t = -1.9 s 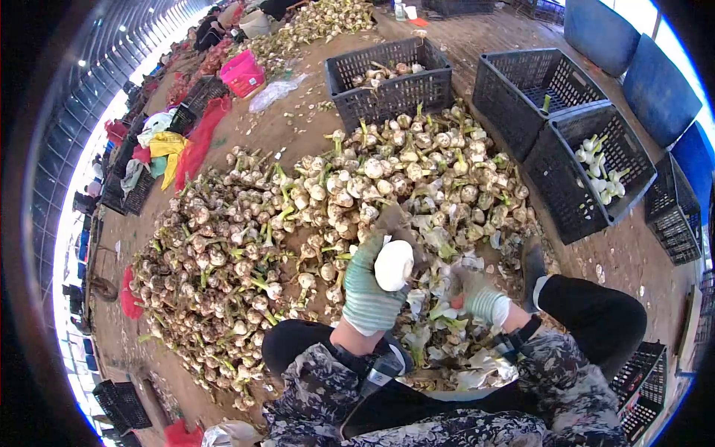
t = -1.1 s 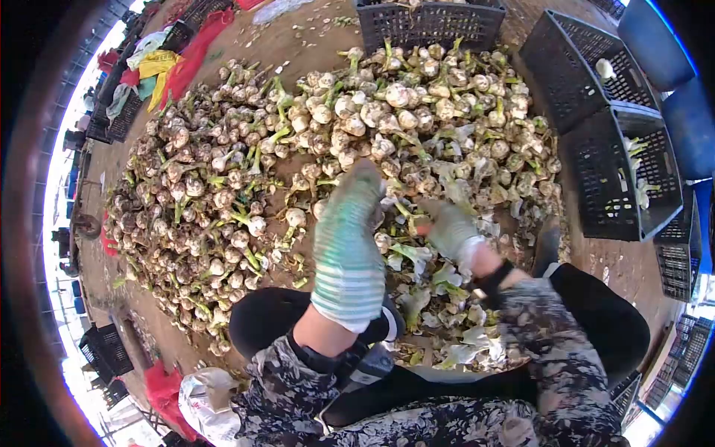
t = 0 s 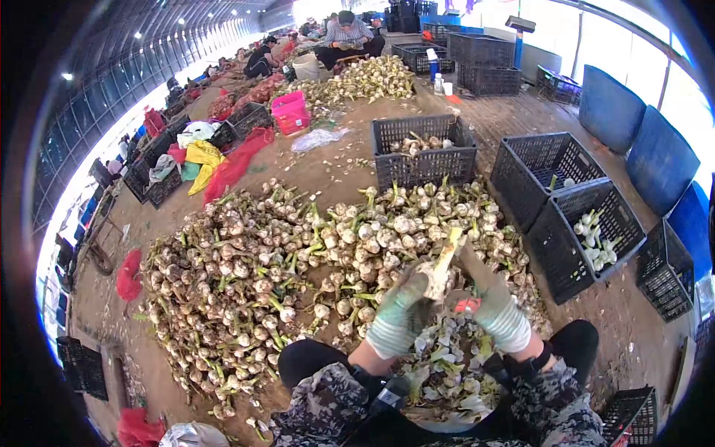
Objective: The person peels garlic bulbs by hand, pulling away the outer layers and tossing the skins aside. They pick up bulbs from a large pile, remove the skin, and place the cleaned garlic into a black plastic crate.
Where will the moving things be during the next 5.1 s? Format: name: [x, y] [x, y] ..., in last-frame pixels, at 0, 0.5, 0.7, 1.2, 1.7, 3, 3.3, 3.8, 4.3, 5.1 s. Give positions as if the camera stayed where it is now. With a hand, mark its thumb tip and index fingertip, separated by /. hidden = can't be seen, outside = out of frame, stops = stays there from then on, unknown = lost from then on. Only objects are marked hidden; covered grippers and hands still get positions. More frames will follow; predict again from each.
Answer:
garlic bulb with thick stalk: [433, 279] [472, 282] [478, 277] [470, 272] [473, 278] [486, 296] [492, 297] [469, 289] [483, 294] [483, 294]
left hand: [417, 274]/[436, 263] [481, 299]/[471, 258] [487, 295]/[476, 255] [469, 262]/[459, 256] [487, 284]/[464, 259] [495, 310]/[480, 276] [495, 306]/[481, 276] [458, 259]/[467, 267] [480, 269]/[472, 268] [479, 265]/[475, 270]
right hand: [448, 300]/[466, 245] [483, 278]/[479, 271] [491, 273]/[489, 259] [492, 279]/[488, 268] [498, 286]/[496, 269] [506, 293]/[497, 296] [510, 290]/[504, 279] [489, 314]/[486, 304] [498, 298]/[492, 292] [490, 301]/[488, 301]

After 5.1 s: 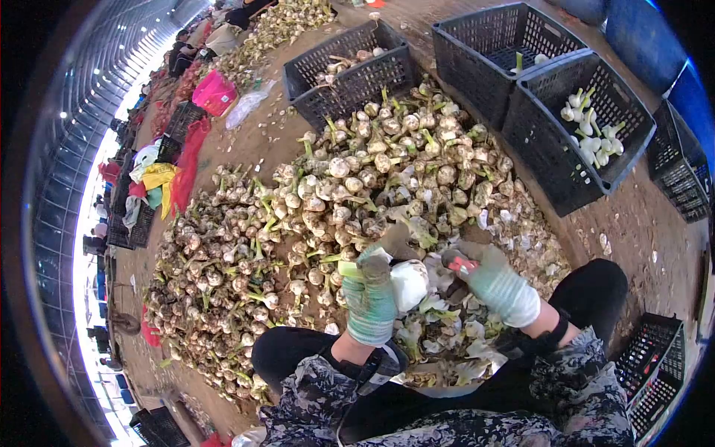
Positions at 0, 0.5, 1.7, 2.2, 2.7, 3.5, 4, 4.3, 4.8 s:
garlic bulb with thick stalk: [407, 284] [404, 278] [383, 268] [383, 259] [383, 282] [368, 258] [404, 269] [401, 266] [398, 265]
left hand: [373, 256]/[400, 235] [370, 245]/[390, 224] [407, 289]/[374, 229] [391, 267]/[384, 233] [394, 296]/[395, 243] [342, 234]/[380, 235] [385, 245]/[398, 241] [373, 243]/[389, 232] [370, 242]/[388, 234]
right hand: [444, 266]/[446, 260] [424, 276]/[420, 260] [429, 274]/[422, 246] [435, 278]/[422, 253] [477, 214]/[470, 208] [460, 283]/[443, 260] [431, 254]/[425, 248] [420, 261]/[416, 250] [413, 269]/[412, 247]

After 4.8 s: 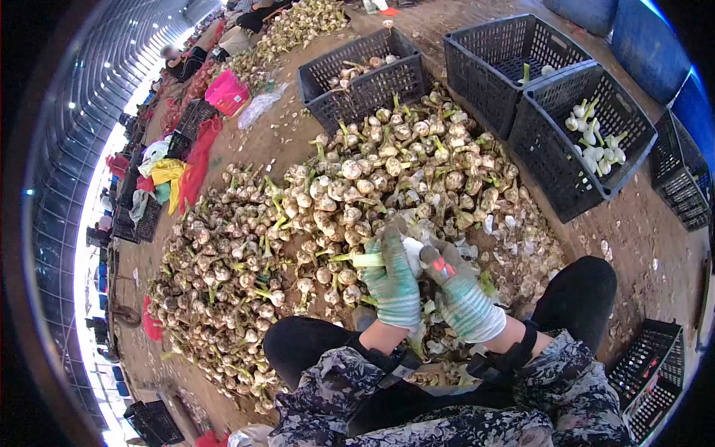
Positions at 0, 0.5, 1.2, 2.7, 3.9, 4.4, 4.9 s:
garlic bulb with thick stalk: [411, 256] [416, 270] [423, 268] [412, 253] [508, 71] stops
left hand: [386, 235]/[401, 229] [407, 241]/[422, 234] [392, 233]/[416, 250] [377, 243]/[394, 236] [280, 238]/[290, 231] [276, 254]/[290, 247] [306, 253]/[317, 244]
right hand: [424, 262]/[423, 243] [437, 277]/[428, 251] [424, 292]/[422, 249] [449, 290]/[447, 259] [398, 288]/[385, 267] [418, 336]/[419, 319] [401, 251]/[395, 246]

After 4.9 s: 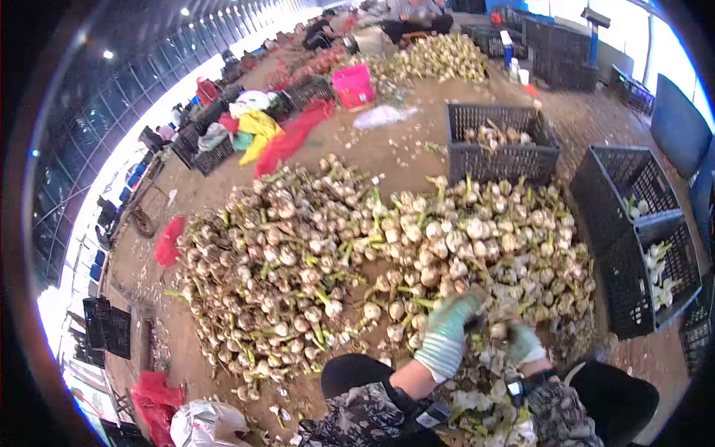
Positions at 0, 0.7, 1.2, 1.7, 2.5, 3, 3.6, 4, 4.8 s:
garlic bulb with long stalk: [498, 330] [532, 320] [530, 325] [532, 320] [534, 324] [524, 323] [525, 322] [525, 330] [540, 342]
left hand: [473, 302]/[481, 296] [540, 343]/[527, 305] [539, 349]/[528, 307] [544, 338]/[533, 304] [538, 343]/[534, 305] [522, 315]/[523, 307] [523, 330]/[522, 308] [528, 345]/[525, 312] [536, 353]/[532, 325]
right hand: [508, 323]/[500, 317] [559, 320]/[553, 308] [550, 334]/[551, 311] [541, 337]/[547, 314] [551, 325]/[550, 303] [538, 332]/[540, 317] [548, 338]/[546, 326] [529, 377]/[531, 362] [562, 339]/[553, 320]

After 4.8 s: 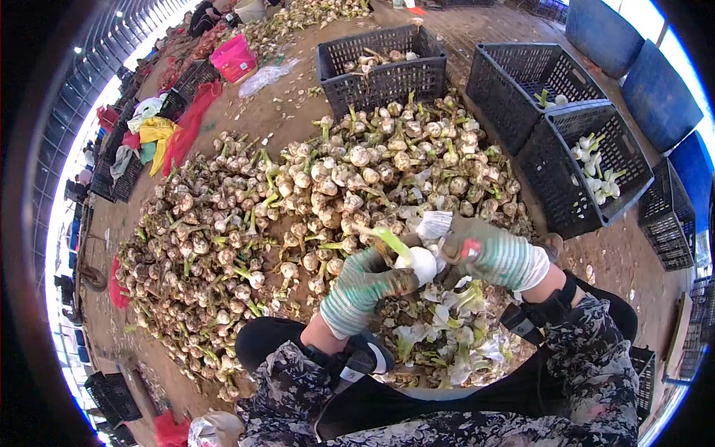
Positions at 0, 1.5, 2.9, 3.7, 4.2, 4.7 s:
garlic bulb with long stalk: [418, 265] [382, 262] [353, 272] [373, 264] [412, 270] [557, 171]
left hand: [413, 280]/[411, 245] [369, 243]/[377, 221] [338, 231]/[365, 211] [350, 235]/[363, 231] [362, 225]/[378, 225] [360, 226]/[370, 224]
right hand: [442, 257]/[427, 234] [413, 257]/[400, 252] [419, 270]/[423, 237] [384, 230]/[385, 221] [416, 261]/[402, 247] [426, 245]/[444, 242]

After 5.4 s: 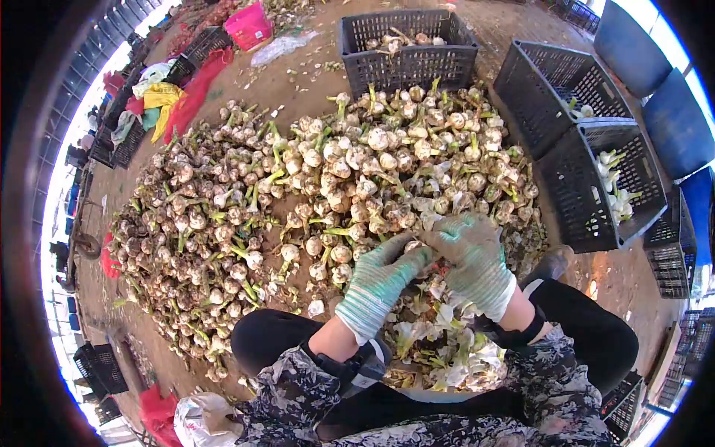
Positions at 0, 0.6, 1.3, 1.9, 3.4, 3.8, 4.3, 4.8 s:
small garlic bulb: [416, 250] [430, 252] [425, 255] [423, 275] [428, 268] [379, 278] [398, 296] [396, 282]
left hand: [424, 252]/[422, 237] [449, 275]/[422, 229] [414, 244]/[421, 237] [418, 285]/[431, 251] [430, 268]/[445, 229] [365, 254]/[386, 196] [388, 261]/[410, 222] [391, 259]/[401, 204]
right hand: [438, 260]/[426, 226] [451, 256]/[456, 232] [440, 268]/[453, 235] [460, 290]/[465, 255] [440, 288]/[454, 266] [442, 295]/[454, 280] [420, 282]/[413, 260] [440, 279]/[428, 250]

